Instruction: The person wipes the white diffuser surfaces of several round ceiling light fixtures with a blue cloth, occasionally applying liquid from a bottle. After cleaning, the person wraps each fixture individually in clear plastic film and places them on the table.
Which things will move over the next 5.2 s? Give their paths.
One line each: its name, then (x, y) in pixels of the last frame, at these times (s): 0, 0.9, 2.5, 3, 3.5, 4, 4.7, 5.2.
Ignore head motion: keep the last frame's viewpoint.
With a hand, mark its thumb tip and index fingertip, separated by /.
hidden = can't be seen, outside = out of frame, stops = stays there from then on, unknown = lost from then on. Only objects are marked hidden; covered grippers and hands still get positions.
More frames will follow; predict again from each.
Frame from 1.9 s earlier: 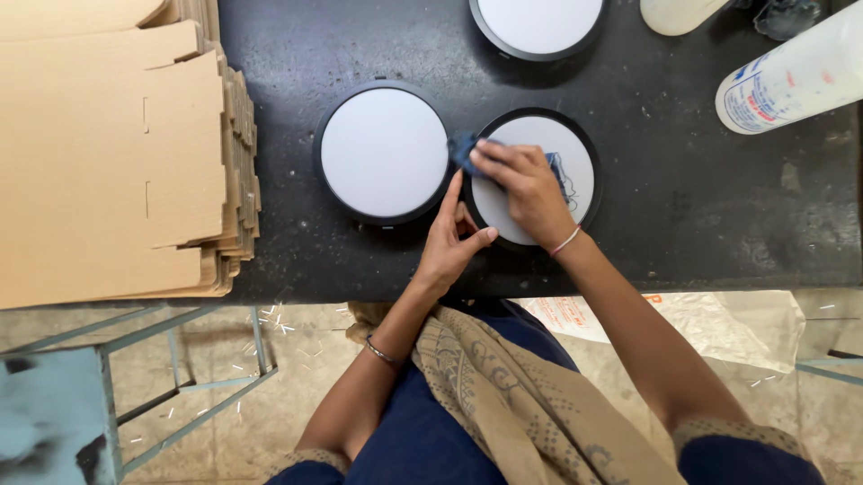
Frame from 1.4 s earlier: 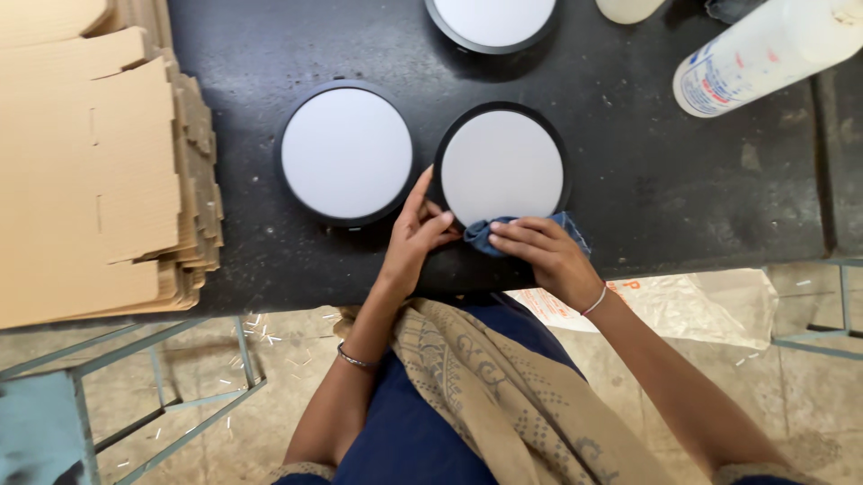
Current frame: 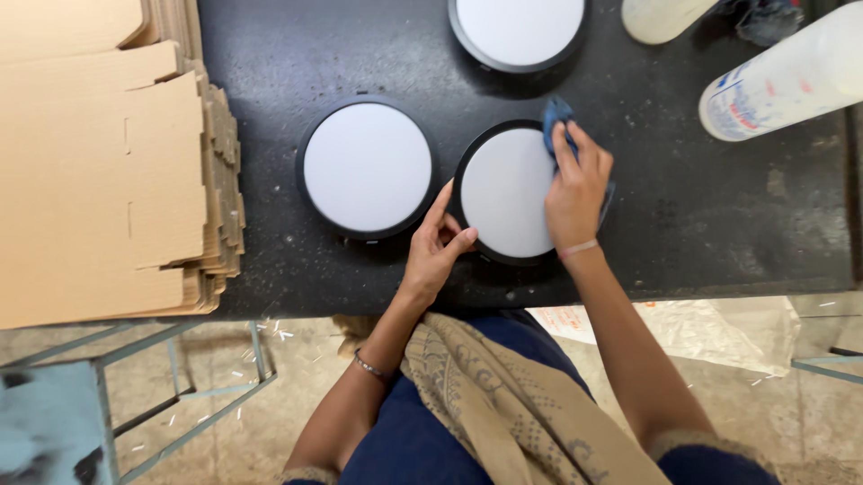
blue cloth: (557, 121) (564, 146) (858, 76) (803, 193) outside (675, 74) (391, 155) (375, 101)
round black-rimmed light fixture: (519, 191) (523, 193) (583, 158) stops
white bottle with printed label: (785, 78) (785, 78) (808, 67) outside outside (714, 105) stops
left hand: (474, 232)/(451, 183) (471, 224)/(451, 181) (301, 255)/(298, 230) (281, 220)/(283, 210) (284, 242)/(286, 226) (337, 230)/(316, 208) (350, 217)/(318, 176) (352, 218)/(320, 174)
right hand: (560, 167)/(551, 129) (590, 180)/(577, 153) outside (840, 147)/(815, 136) outside (675, 19)/(679, 8) (390, 176)/(358, 151) (376, 124)/(345, 96)

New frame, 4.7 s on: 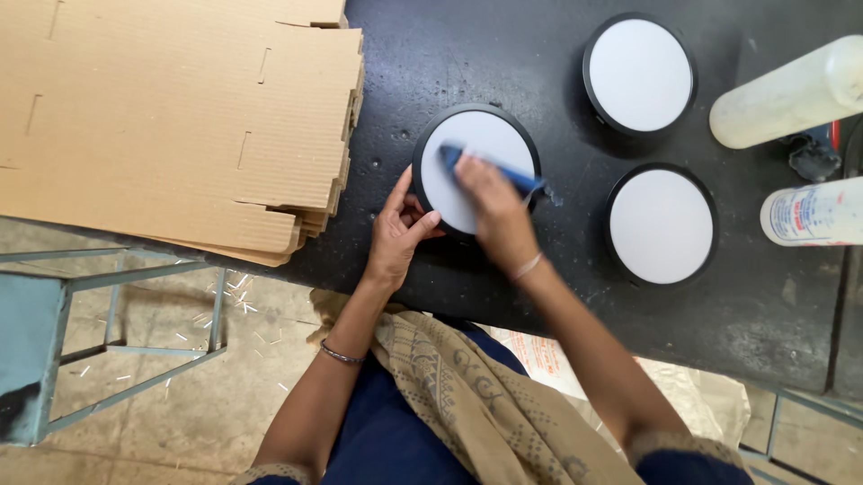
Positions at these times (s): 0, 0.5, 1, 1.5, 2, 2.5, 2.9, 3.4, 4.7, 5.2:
blue cloth: (496, 171) (497, 118) (477, 116) (481, 210) (520, 248) (537, 169) (493, 246) (471, 208) (471, 149) (521, 227)
round black-rimmed light fixture: (476, 171) (475, 173) (478, 171) (487, 191) (489, 201) stops
left hand: (438, 215)/(412, 167) (438, 216)/(413, 166) (440, 215)/(416, 162) (398, 214)/(423, 176) (428, 199)/(427, 175) (429, 198)/(429, 172) (404, 189)/(426, 175) (359, 178)/(419, 175) (426, 207)/(428, 178) (438, 209)/(428, 176)
right hand: (486, 189)/(467, 158) (487, 138)/(472, 104) (471, 138)/(452, 103) (473, 248)/(440, 239) (521, 287)/(486, 275) (558, 194)/(544, 171) (486, 270)/(463, 249) (462, 237)/(430, 215) (461, 167)/(441, 145) (534, 255)/(509, 234)

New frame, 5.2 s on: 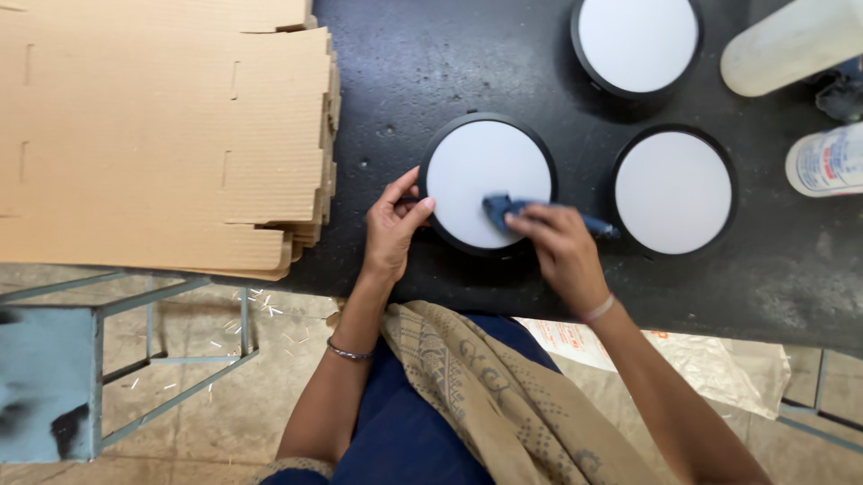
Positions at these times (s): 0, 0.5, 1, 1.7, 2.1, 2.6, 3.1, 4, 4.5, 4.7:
blue cloth: (519, 212) (512, 137) (481, 258) (532, 180) (586, 224) (572, 188) (626, 122) (610, 101) (578, 99) (544, 127)
round black-rimmed light fixture: (673, 191) (673, 191) (673, 191) (655, 189) (720, 225) (736, 226) stops
round black-rimmed light fixture: (488, 183) (483, 183) (451, 144) (433, 93) stops
round black-rimmed light fixture: (636, 36) (636, 36) (636, 36) (636, 36) (627, 35) (573, 166) stops
left hand: (433, 203)/(420, 170) (427, 199)/(418, 169) (398, 169)/(383, 140) (560, 58)/(545, 15) (575, 50)/(560, 8) (527, 195)/(501, 147) (531, 201)/(510, 149) stops
right hand: (536, 238)/(507, 220) (539, 158)/(522, 145) (508, 285)/(497, 268) (550, 150)/(591, 130) (608, 207)/(638, 177) (591, 224)/(586, 195) (615, 148)/(620, 114) (617, 146)/(614, 109) (576, 134)/(562, 93) (549, 157)/(524, 125)

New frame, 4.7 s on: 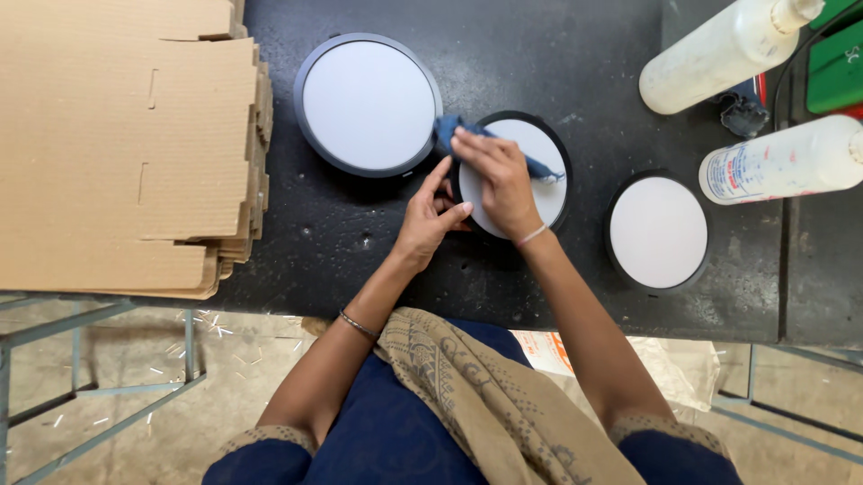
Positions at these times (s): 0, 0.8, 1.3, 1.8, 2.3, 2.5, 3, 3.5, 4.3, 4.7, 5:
blue cloth: (479, 139) (551, 188) (546, 115) (509, 229) (516, 110) (562, 133) (500, 247) (826, 166) (811, 213) (800, 224) (818, 189)
white bottle with printed label: (785, 160) (785, 160) (785, 160) (785, 160) (785, 160) (785, 160) (785, 160) (782, 161) (826, 134) (836, 143) (786, 166)
left hand: (469, 207)/(455, 159) (474, 199)/(463, 158) (472, 199)/(463, 154) (473, 198)/(463, 152) (470, 197)/(461, 152) (471, 196)/(463, 152) (461, 194)/(454, 151) (456, 191)/(446, 154) (450, 191)/(441, 157) (446, 184)/(442, 160) (455, 206)/(440, 173)
right hand: (486, 168)/(459, 137) (555, 217)/(547, 187) (550, 153)/(541, 122) (516, 270)/(508, 236) (529, 145)/(520, 113) (559, 168)/(556, 134) (514, 281)/(506, 252) outside outside outside/(849, 177) outside

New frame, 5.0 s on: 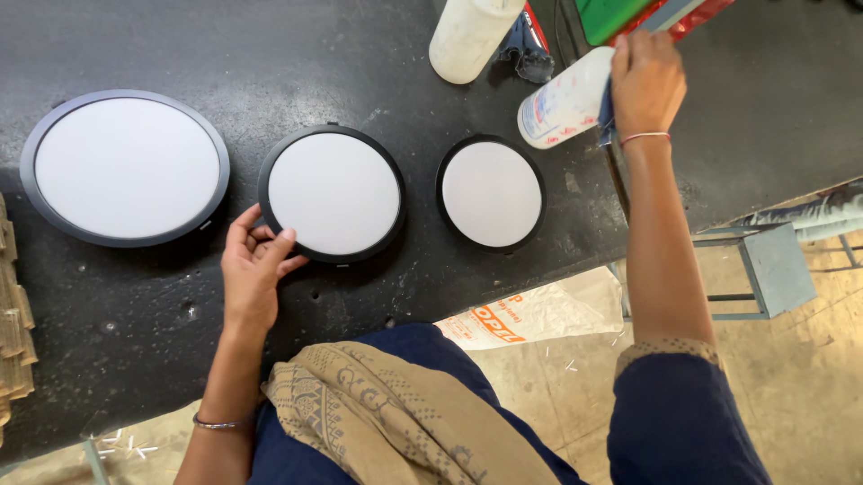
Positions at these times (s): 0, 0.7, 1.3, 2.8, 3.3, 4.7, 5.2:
blue cloth: (607, 108) (375, 176) (367, 199) (312, 221) (330, 211) (383, 259) (395, 264)
round black-rimmed light fixture: (332, 193) (324, 200) (323, 198) (328, 196) (327, 195) (402, 84) (452, 69)
left hand: (288, 235)/(265, 207) (303, 243)/(263, 196) (305, 242)/(269, 190) (249, 222)/(279, 204) (293, 233)/(273, 193) (373, 121)/(342, 90) (359, 25)/(340, 26)
right hand: (628, 43)/(632, 46) (376, 210)/(372, 180) (389, 226)/(368, 202) (320, 248)/(274, 238) (333, 236)/(297, 214) (400, 265)/(384, 249) (411, 267)/(394, 250)

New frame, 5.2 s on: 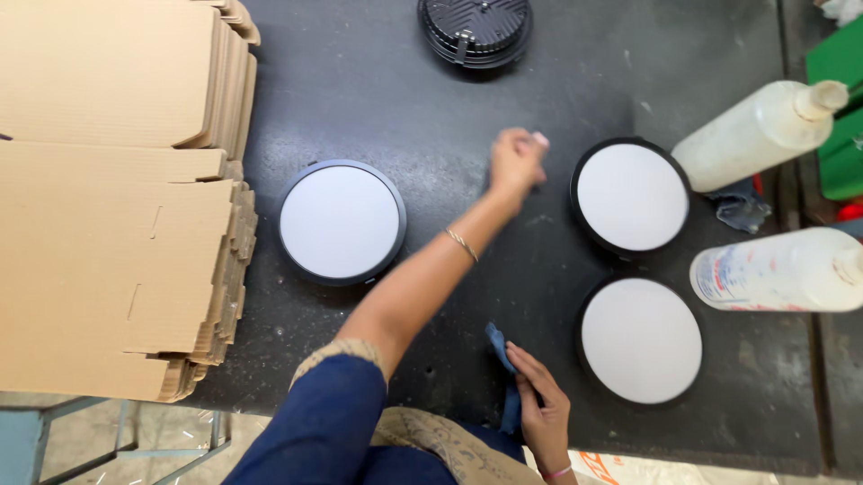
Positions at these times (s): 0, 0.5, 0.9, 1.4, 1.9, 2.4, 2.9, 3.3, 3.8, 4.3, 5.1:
blue cloth: (506, 366) (505, 365) (512, 365) (562, 333) (569, 351) (475, 369) (396, 303) (382, 295) (363, 354) (421, 394) (436, 380)
round black-rimmed light fixture: (475, 19) (475, 15) (482, 96) (480, 295) (429, 366) (389, 371) stops
round black-rimmed light fixture: (475, 46) (475, 38) (484, 119) (499, 235) stops
left hand: (548, 134)/(529, 128) (435, 27)/(419, 10) (445, 132)/(423, 111) (416, 308)/(420, 286) (353, 384)/(371, 369) (314, 374)/(311, 353) (357, 394)/(343, 347) (357, 395)/(345, 348) (328, 376)/(341, 343) (350, 388)/(336, 342) (348, 382)/(335, 337)
right hand: (519, 376)/(508, 353) (518, 376)/(511, 355) (528, 367)/(521, 340) (580, 333)/(585, 305) (587, 349)/(594, 322) (492, 361)/(482, 337) (406, 332)/(389, 308) (401, 324)/(379, 302) (367, 373)/(329, 355) (450, 417)/(421, 403) (465, 407)/(438, 395)

